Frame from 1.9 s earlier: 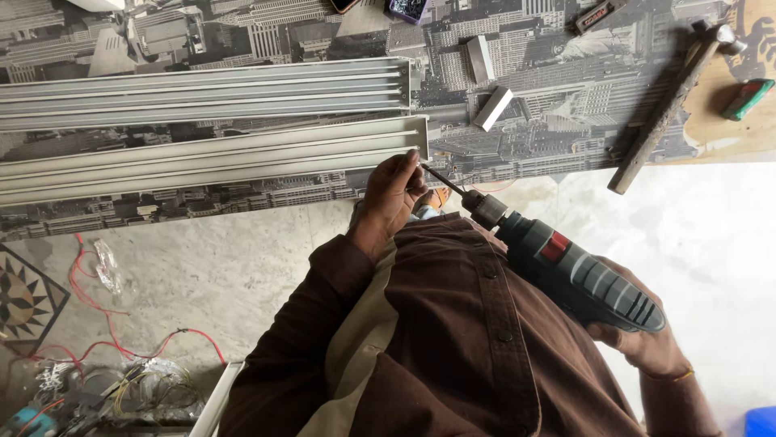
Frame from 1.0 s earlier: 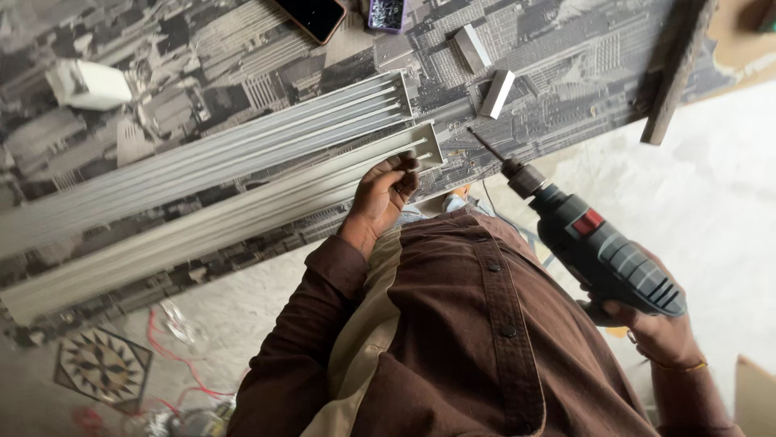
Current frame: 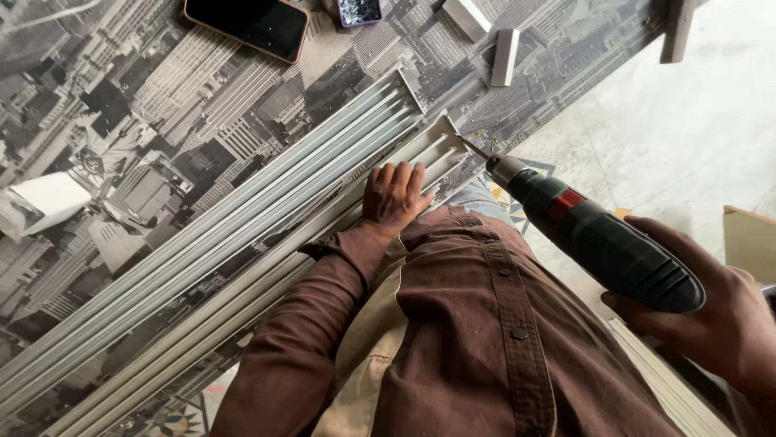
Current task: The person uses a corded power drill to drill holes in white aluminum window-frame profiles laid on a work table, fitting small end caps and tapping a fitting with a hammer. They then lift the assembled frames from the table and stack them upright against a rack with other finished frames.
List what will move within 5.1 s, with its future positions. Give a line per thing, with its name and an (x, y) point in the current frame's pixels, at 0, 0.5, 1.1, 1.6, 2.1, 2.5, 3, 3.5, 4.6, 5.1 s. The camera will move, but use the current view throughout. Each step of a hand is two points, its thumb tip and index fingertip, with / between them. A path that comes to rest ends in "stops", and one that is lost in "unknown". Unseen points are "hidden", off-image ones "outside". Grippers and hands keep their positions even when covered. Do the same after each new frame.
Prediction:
grey corded power drill: (582, 231) (569, 199) (560, 194) (540, 174) (556, 159) (529, 155) (588, 209) (562, 280) (556, 280) (566, 271)
cream-white aluminum frame profile: (252, 297) (246, 278) (255, 276) (268, 266) (283, 265) (281, 265) (261, 272) stops
left hand: (433, 192)/(421, 166) (423, 173)/(419, 161) (419, 170)/(419, 162) (419, 172)/(419, 159) (419, 170)/(420, 158) (416, 169)/(419, 159) (413, 154)/(403, 148) (419, 163)/(424, 153) (426, 143)/(434, 146) (413, 147)/(426, 150)
right hand: (610, 306)/(641, 228) (600, 267)/(623, 182) (597, 262)/(617, 174) (593, 224)/(574, 138) (626, 195)/(587, 112) (593, 195)/(551, 127) (624, 292)/(657, 203) (584, 355)/(603, 280) (581, 353)/(600, 279) (582, 343)/(604, 273)

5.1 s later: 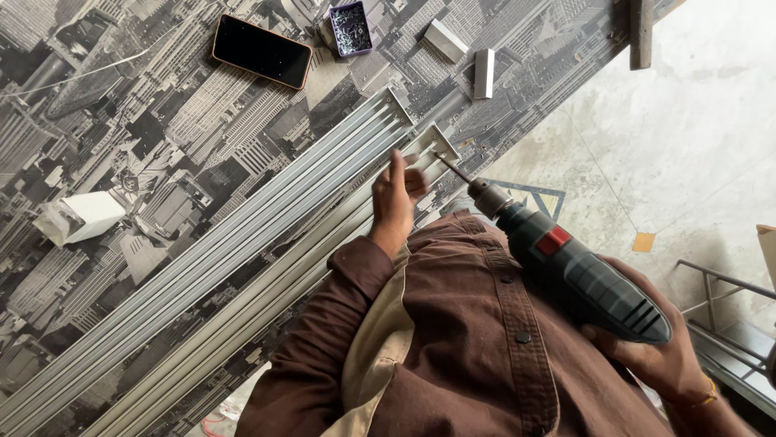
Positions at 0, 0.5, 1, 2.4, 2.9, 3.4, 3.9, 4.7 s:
grey corded power drill: (564, 263) (580, 244) (571, 234) (543, 195) (536, 189) (541, 189) (542, 190) (589, 91)
cream-white aluminum frame profile: (269, 291) (268, 294) (264, 293) (252, 281) (254, 283) (269, 257) (275, 253) (245, 279)
left hand: (408, 157)/(422, 162) (415, 205)/(398, 189) (411, 200)/(394, 190) (422, 180)/(415, 149) (421, 182)/(414, 158) (412, 174)/(413, 158) (410, 173)/(415, 159) (428, 176)/(410, 153)
right hand: (587, 334)/(604, 263) (602, 314)/(620, 255) (594, 308)/(611, 243) (587, 263)/(604, 191) (580, 256)/(587, 181) (595, 224)/(562, 153) (617, 223)/(554, 160) (667, 132)/(641, 113)

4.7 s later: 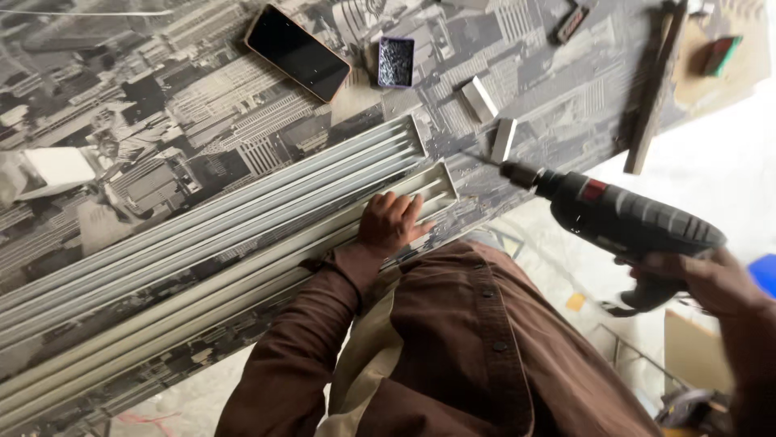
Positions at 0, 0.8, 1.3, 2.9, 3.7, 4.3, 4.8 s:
grey corded power drill: (609, 216) (594, 68) (590, 82) stops
cream-white aluminum frame profile: (224, 291) (226, 311) (236, 313) (483, 199) (208, 313) (215, 301) (226, 301)
left hand: (430, 224)/(419, 199) (403, 260)/(406, 252) (327, 276)/(342, 268) (400, 256)/(363, 275) (266, 312)/(226, 271) (301, 281)/(265, 241) (395, 250)/(357, 204)
right hand: (651, 256)/(630, 227) (616, 90)/(660, 59) (433, 166)/(444, 153) unknown

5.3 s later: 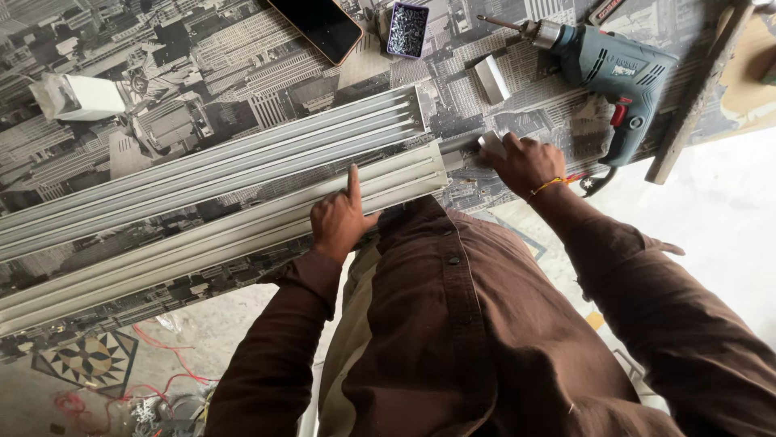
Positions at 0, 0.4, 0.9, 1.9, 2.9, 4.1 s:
cream-white aluminum frame profile: (224, 240) (220, 241) (215, 244) (216, 247) (240, 240) (245, 234)
small aluminum end cap: (492, 146) (474, 150) (448, 162) (443, 168) stops
wooden-handled hammer: (701, 87) (701, 87) (701, 87) (701, 87) (701, 87) (479, 236)
left hand: (378, 216)/(348, 162) (370, 222)/(345, 168) (371, 225)/(345, 171) (371, 226)/(347, 172) (402, 216)/(374, 163) (422, 190)/(408, 169)
right hand: (479, 165)/(493, 154) (480, 157)/(487, 154) (458, 168)/(462, 163) (458, 173)/(455, 163) (702, 120)/(721, 93) (470, 245)/(492, 216)

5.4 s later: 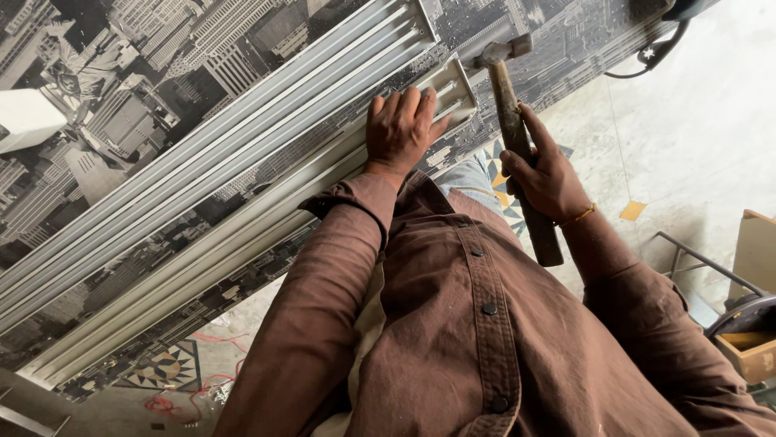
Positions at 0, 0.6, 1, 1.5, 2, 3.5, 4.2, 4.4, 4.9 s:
grey corded power drill: (681, 10) (681, 10) (681, 10) (681, 10) (681, 10) (748, 121) (656, 169) (654, 181) (644, 240)
wooden-handled hammer: (519, 146) (521, 145) (525, 146) outside outside outside stops
left hand: (448, 116)/(428, 91) (447, 116)/(428, 90) (449, 115)/(427, 90) (383, 98)/(396, 100) (427, 163)/(422, 152) (458, 108)/(468, 108) (426, 101)/(439, 104) (404, 120)/(411, 103) (462, 135)/(459, 72)
right hand: (508, 156)/(525, 104) (504, 153)/(525, 102) (514, 158)/(535, 106) outside outside outside/(752, 91) (693, 219)/(664, 134) (667, 241)/(661, 160) (638, 309)/(668, 230)

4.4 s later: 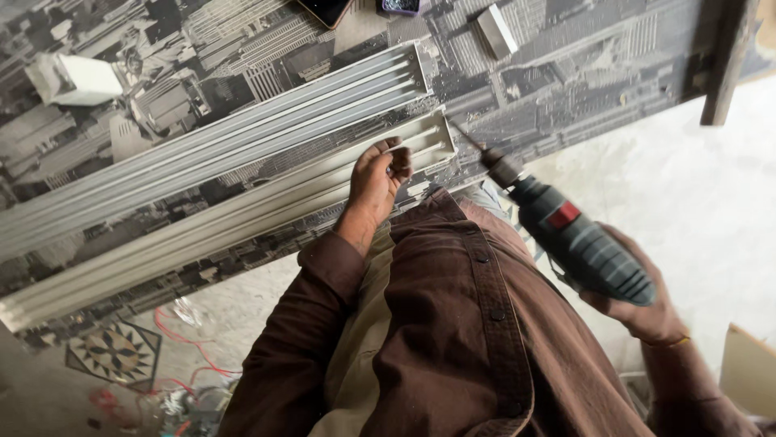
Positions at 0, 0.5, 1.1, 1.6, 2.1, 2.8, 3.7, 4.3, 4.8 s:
grey corded power drill: (567, 233) (557, 284) (510, 252) (503, 240) (488, 230) (476, 208) (500, 227) (529, 280) (508, 303)
cream-white aluminum frame profile: (228, 222) (228, 222) (223, 203) (222, 205) (218, 201) (227, 188) (211, 209) (199, 231) (199, 231)
left hand: (391, 153)/(400, 141) (437, 176)/(441, 124) (439, 176)/(453, 127) (439, 176)/(452, 130) (441, 175)/(454, 134) (441, 156)/(451, 132) (442, 173)/(452, 119) (359, 151)/(369, 145) (367, 158)/(374, 145)
right hand: (588, 297)/(593, 228) (555, 354)/(594, 290) (508, 326)/(555, 263) (506, 315)/(552, 249) (502, 310)/(526, 234) (529, 297)/(512, 219) (515, 309)/(543, 217) (526, 346)/(556, 290) (517, 374)/(545, 303)

